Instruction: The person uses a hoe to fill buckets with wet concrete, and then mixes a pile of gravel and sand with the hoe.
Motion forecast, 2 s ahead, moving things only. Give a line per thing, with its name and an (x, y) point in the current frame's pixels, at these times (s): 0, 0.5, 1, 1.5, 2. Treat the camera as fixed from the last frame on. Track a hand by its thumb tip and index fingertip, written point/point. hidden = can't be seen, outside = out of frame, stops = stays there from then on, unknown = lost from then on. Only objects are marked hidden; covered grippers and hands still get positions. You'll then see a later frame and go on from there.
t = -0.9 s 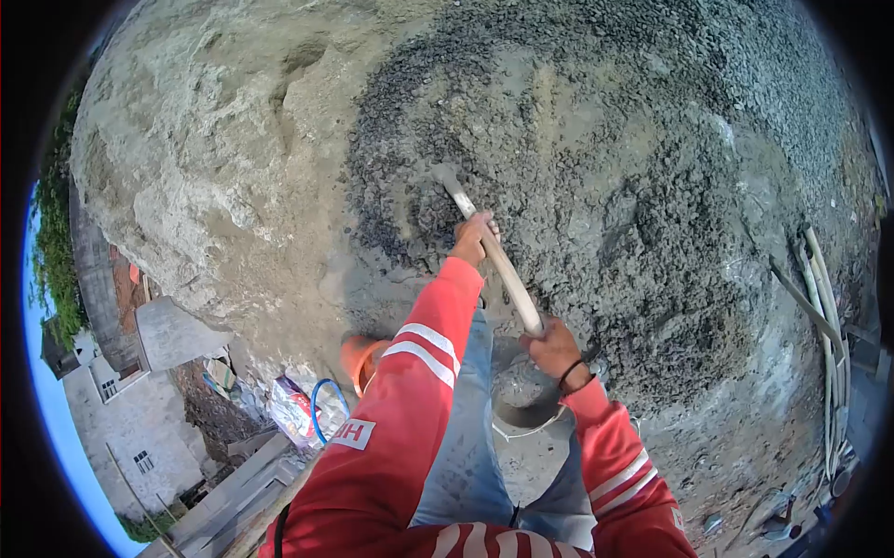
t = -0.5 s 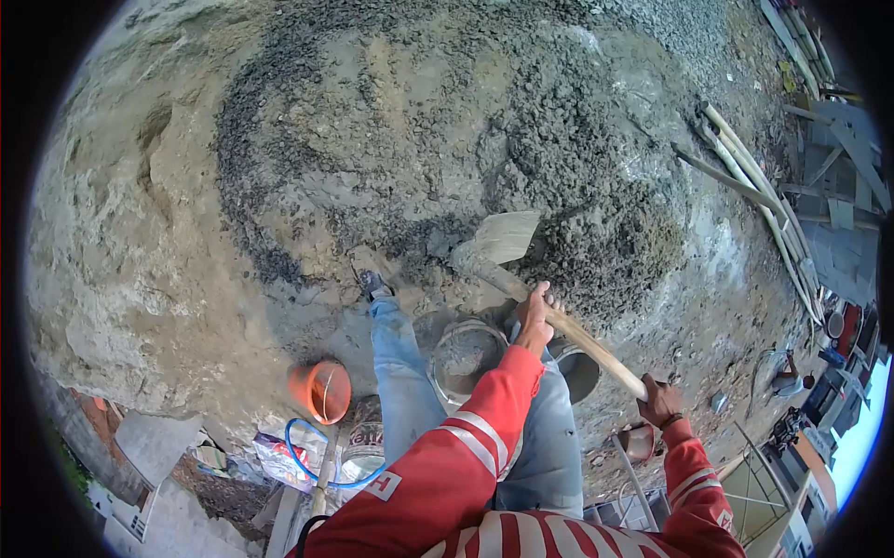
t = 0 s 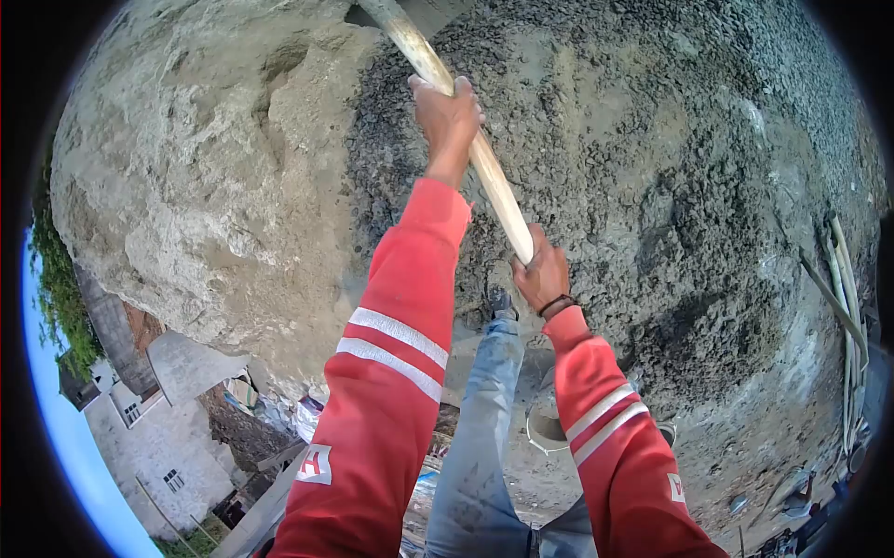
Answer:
wooden-handled hoe: (444, 91) (565, 239) (690, 373) (563, 152) (662, 332)
left hand: (471, 84)/(453, 84) (575, 222)/(565, 225) (713, 345)/(707, 353) (563, 131)/(546, 128) (661, 305)/(660, 309)
right hand: (522, 259)/(531, 237) (598, 340)/(609, 326) (686, 492)/(696, 486) (581, 248)/(588, 231) (681, 411)/(687, 400)

